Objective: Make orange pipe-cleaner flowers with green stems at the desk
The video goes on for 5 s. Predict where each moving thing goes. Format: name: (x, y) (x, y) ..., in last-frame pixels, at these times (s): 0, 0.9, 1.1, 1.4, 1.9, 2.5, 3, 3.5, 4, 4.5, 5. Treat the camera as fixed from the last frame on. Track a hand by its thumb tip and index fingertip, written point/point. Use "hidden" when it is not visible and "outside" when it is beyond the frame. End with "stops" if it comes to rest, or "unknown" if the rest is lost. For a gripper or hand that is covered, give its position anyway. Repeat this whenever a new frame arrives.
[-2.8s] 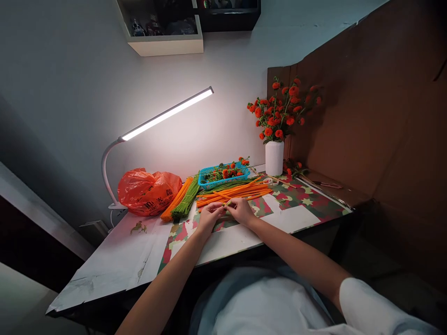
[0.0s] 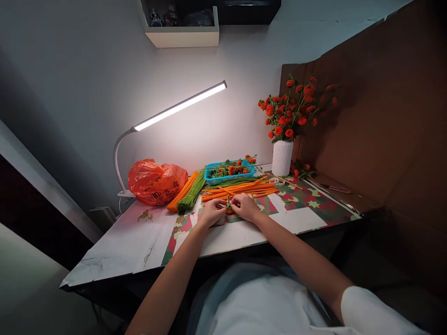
left hand: (226, 210)/(229, 205) (229, 205)/(229, 208) (231, 206)/(229, 208) (227, 206)/(227, 209) (229, 205)/(229, 207) (227, 206)/(228, 208) (228, 207)/(229, 210) (230, 206)/(228, 207) (231, 208)/(233, 210) (236, 206)/(232, 202) (233, 202)/(229, 200)

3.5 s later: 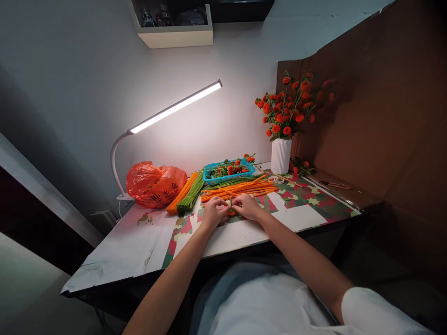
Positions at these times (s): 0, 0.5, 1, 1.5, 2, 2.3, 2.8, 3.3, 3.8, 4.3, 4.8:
orange pipe-cleaner flower with green stem: (231, 209) (232, 209) (231, 206) (229, 202) (232, 207) (231, 208) (228, 209) (225, 212) (225, 204) (226, 207) (224, 204)

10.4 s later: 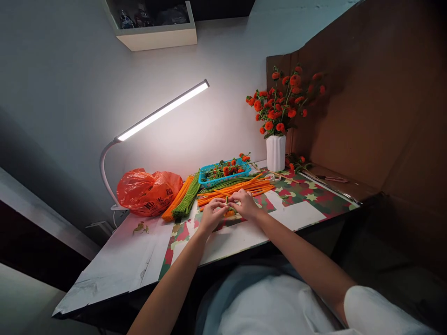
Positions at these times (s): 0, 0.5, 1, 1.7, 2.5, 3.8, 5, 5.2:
right hand: (228, 204)/(227, 205) (227, 203)/(228, 207) (229, 203)/(229, 206) (228, 206)/(226, 208) (226, 204)/(223, 197) (226, 202)/(222, 196) (227, 202)/(229, 204) (227, 203)/(228, 206)

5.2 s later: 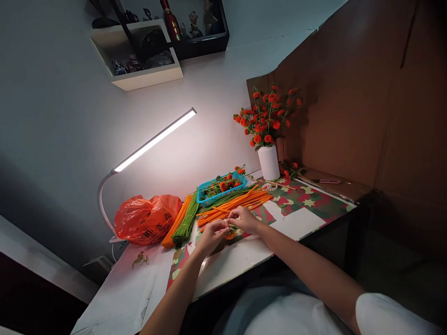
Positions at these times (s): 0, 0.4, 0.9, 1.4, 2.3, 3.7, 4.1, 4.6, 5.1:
orange pipe-cleaner flower with green stem: (229, 233) (227, 231) (227, 236) (227, 235) (223, 242) (222, 240) (223, 239) stops
left hand: (231, 227)/(230, 231) (230, 222)/(230, 228) (229, 225)/(233, 232) (231, 227)/(233, 232) (229, 232)/(232, 236) (228, 227)/(231, 232) (227, 226)/(231, 231) (217, 215)/(228, 223) (231, 231)/(232, 234)

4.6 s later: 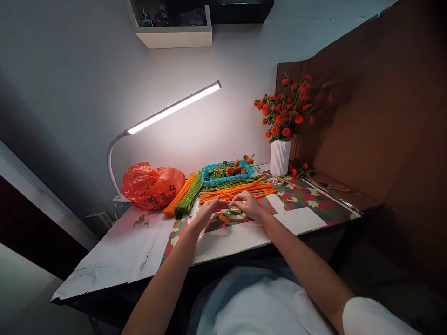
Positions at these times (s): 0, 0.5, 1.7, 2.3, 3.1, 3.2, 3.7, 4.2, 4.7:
orange pipe-cleaner flower with green stem: (224, 217) (225, 219) (222, 223) (217, 224) (220, 214) (217, 211) (203, 196) (216, 214) (222, 213)
left hand: (221, 195)/(229, 205) (232, 213)/(232, 216) (231, 210)/(231, 214) (230, 213)/(229, 217) (225, 209)/(224, 212) (226, 207)/(225, 211) (214, 187)/(212, 189) (220, 197)/(221, 200) (218, 197)/(220, 198)
right hand: (232, 203)/(230, 206) (230, 204)/(230, 206) (229, 207)/(229, 210) (231, 210)/(228, 207) (228, 211)/(230, 219) (228, 210)/(230, 217) (224, 212)/(225, 214) (223, 205)/(219, 210) (219, 206)/(215, 213)

